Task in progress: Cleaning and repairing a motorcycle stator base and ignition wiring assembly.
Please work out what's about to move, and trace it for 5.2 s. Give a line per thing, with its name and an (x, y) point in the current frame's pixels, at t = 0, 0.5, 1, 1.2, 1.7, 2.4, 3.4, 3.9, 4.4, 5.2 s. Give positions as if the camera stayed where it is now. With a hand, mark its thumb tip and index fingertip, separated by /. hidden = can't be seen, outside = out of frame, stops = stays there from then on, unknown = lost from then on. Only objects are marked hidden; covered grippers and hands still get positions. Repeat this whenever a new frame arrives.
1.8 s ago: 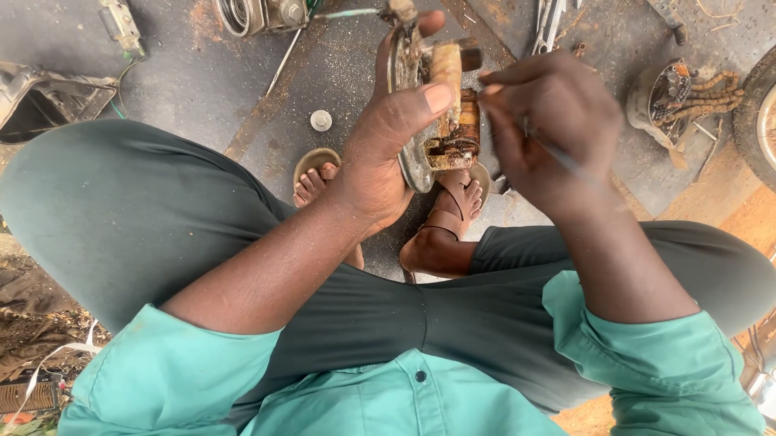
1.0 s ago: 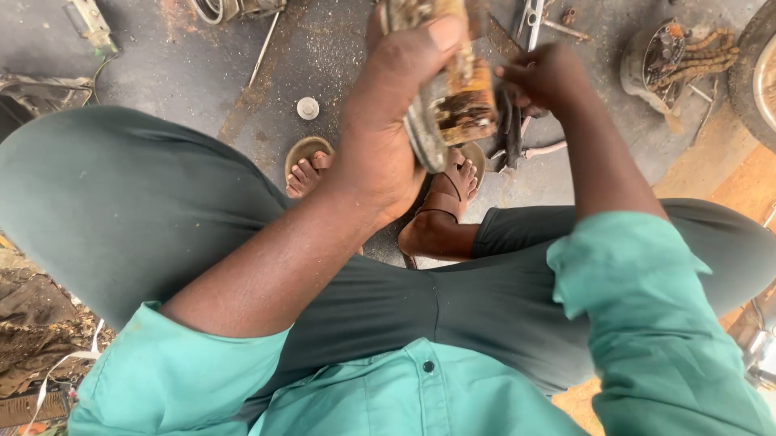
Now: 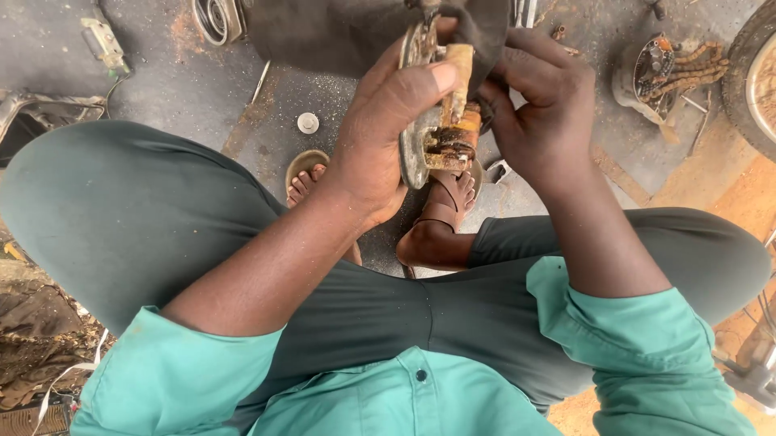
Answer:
round metal stator plate with coils: (439, 103) (450, 106) (441, 100) (445, 107) (439, 90) (427, 85) (403, 66) (352, 76) (389, 93) (356, 76)
dark cloth rag: (364, 30) (498, 70) (499, 59) (505, 43) (523, 26) (535, 40) (545, 50) (544, 74) stops
left hand: (435, 82)/(456, 29) (447, 99)/(454, 43) (434, 79)/(448, 33) (431, 75)/(461, 37) (443, 76)/(446, 15) (417, 70)/(438, 25) (357, 58)/(370, 35) (249, 10)/(353, 10) (303, 24)/outside (213, 38)/(352, 3)
right hand: (482, 75)/(476, 52) (458, 88)/(480, 76) (461, 68)/(478, 54) (506, 23)/(508, 28) (566, 23)/(513, 19) (510, 33)/(503, 26) (563, 0)/(566, 6) (419, 132)/(424, 114) (419, 130)/(423, 114) (504, 84)/(502, 82)

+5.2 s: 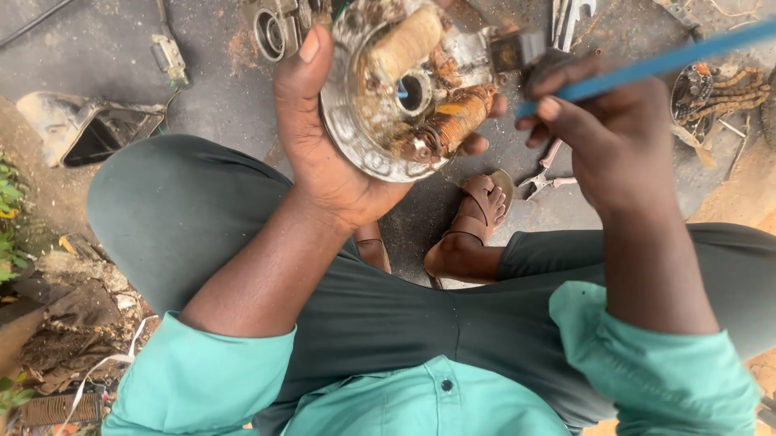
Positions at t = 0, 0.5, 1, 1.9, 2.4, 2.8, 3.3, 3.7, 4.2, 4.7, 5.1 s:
round metal stator plate with coils: (410, 87) (477, 101) (484, 96) (482, 101) (492, 103) (488, 102) (483, 103) (475, 98) (468, 98) (469, 96) (475, 102)
blue hacksaw blade: (661, 67) (625, 238) (617, 230) (600, 228) (591, 242) (554, 247) (552, 245) (587, 223) (595, 213) (594, 212) (636, 183)
left hand: (292, 48)/(412, 23) (373, 86)/(493, 51) (375, 96)/(513, 41) (379, 108)/(471, 72) (391, 106)/(475, 77) (395, 118)/(469, 86) (384, 103)/(480, 76) (375, 104)/(472, 70) (368, 101)/(476, 41) (368, 98)/(475, 60) (377, 99)/(479, 72)
right hand: (545, 103)/(542, 101) (524, 177)/(552, 178) (555, 177)/(581, 164) (542, 167)/(554, 157) (524, 173)/(538, 167) (501, 184)/(513, 184) (498, 185)/(506, 181) (522, 160)/(533, 159) (516, 179)/(526, 168) (508, 180)/(513, 170) (539, 152)/(543, 155)

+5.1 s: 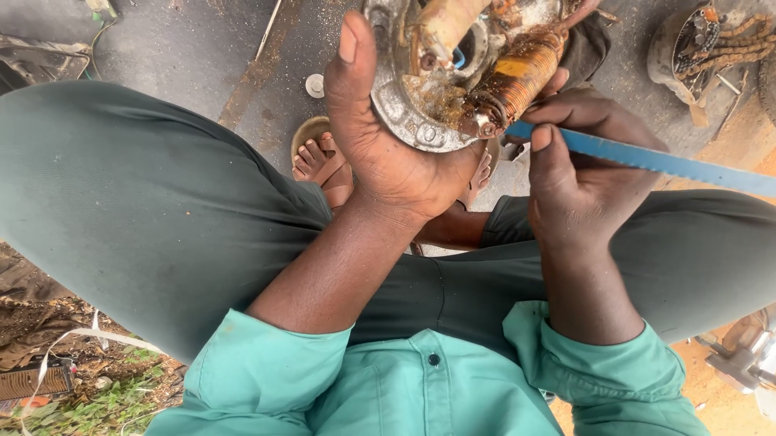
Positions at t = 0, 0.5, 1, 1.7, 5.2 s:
round metal stator plate with coils: (463, 58) (456, 58) (444, 49) (474, 61) (42, 17)
blue hacksaw blade: (649, 160) (636, 180) (613, 204) (696, 144) outside
left hand: (337, 54)/(467, 17) (327, 52)/(482, 2) (314, 40)/outside (328, 47)/(462, 3) outside
right hand: (538, 122)/(539, 124) (534, 134)/(531, 126) (516, 144)/(519, 140) (588, 121)/(586, 121) unknown

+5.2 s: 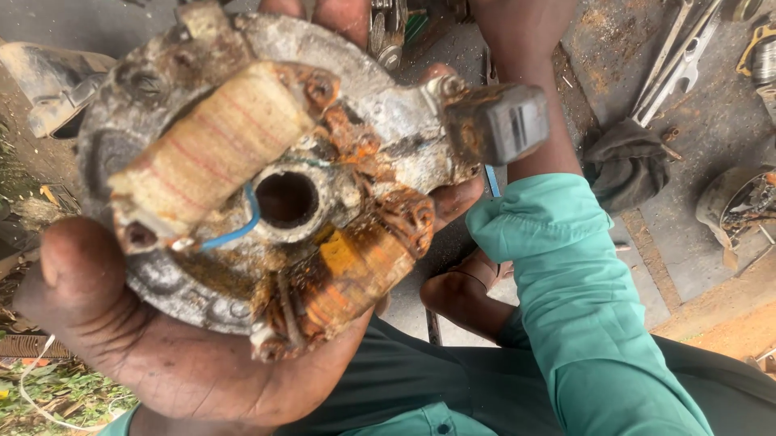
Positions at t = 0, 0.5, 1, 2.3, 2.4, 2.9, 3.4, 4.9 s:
round metal stator plate with coils: (279, 188) (345, 131) (467, 231) (594, 237) (607, 243) (618, 250) (603, 243) (607, 245)
blue hacksaw blade: (492, 182) (495, 184) (581, 220) (720, 419) (710, 416) (674, 425) (630, 413) (635, 424)
left hand: (104, 97)/outside (168, 130)/(312, 9) (329, 213)/(477, 135) (484, 219)/(598, 187) (492, 224)/(603, 194) (505, 226)/(602, 223) (494, 220)/(583, 201) (502, 223)/(583, 208)

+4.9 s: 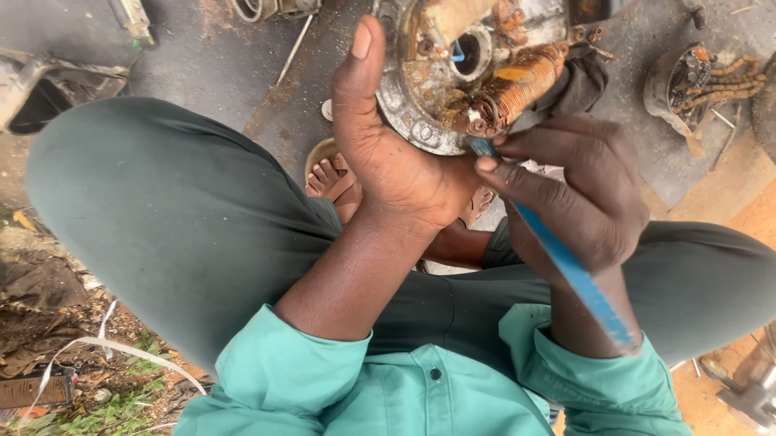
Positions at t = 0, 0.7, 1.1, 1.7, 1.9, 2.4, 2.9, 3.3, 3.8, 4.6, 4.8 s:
round metal stator plate with coils: (470, 61) (477, 67) (478, 70) (467, 68) (483, 73) (468, 70) (467, 62) (471, 66) (454, 61) (451, 59) (458, 62)
blue hacksaw blade: (555, 248) (652, 158) (649, 165) (645, 193) (645, 161) (645, 179) (635, 196) (623, 195) (596, 206) (614, 173) (622, 174)
left hand: (358, 64)/(438, 31) (364, 69)/(435, 36) (366, 70)/(434, 34) (352, 63)/(434, 27) (364, 61)/(443, 34) (358, 54)/(428, 22) (346, 47)/(429, 20) (368, 54)/(434, 28) (337, 61)/(413, 18) (331, 56)/(421, 13) (336, 57)/(426, 15)
right hand: (475, 166)/(489, 159) (554, 134)/(564, 126) (549, 141)/(554, 139) (540, 138)/(559, 143) (534, 148)/(550, 142) (528, 124)/(547, 130) (553, 120)/(569, 124) (538, 119)/(557, 121) (536, 124)/(554, 130) (533, 121)/(545, 120) (534, 118)/(545, 117)

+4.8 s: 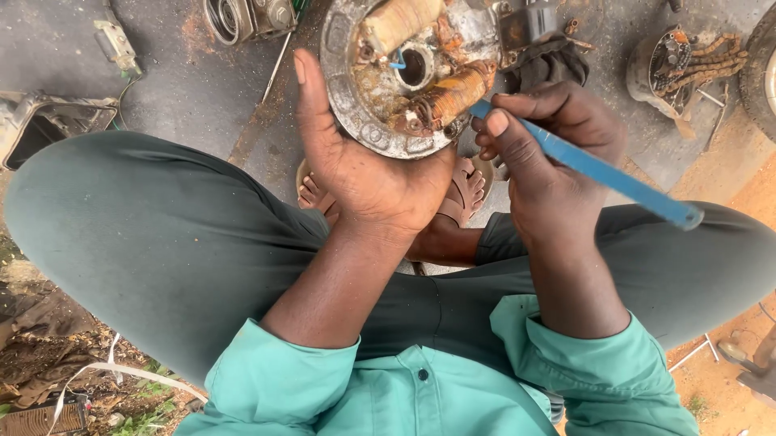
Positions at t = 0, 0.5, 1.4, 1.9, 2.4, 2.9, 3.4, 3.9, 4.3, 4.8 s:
round metal stator plate with coils: (413, 70) (405, 70) (412, 63) (404, 59) (424, 66) (416, 66) (435, 51) (422, 83) (402, 77) (405, 75)
blue hacksaw blade: (584, 166) (563, 165) (625, 149) (602, 166) (580, 204) (594, 195) (620, 163) (572, 190) (593, 128) (588, 138)
left hand: (293, 75)/(378, 28) (298, 82)/(374, 28) (298, 62)/(369, 9) (294, 64)/(383, 11) (319, 67)/(424, 24) (307, 64)/(410, 20) (343, 76)/(405, 36) (372, 93)/(420, 32) (385, 102)/(410, 48) (387, 101)/(428, 50)
right hand: (495, 118)/(507, 116) (483, 123)/(489, 120) (528, 115)/(536, 93) (492, 141)/(486, 125) (467, 145)/(476, 136) (502, 143)/(499, 130) (560, 125)/(549, 112) (467, 141)/(469, 135) (505, 116)/(489, 126) (495, 134)/(481, 150)

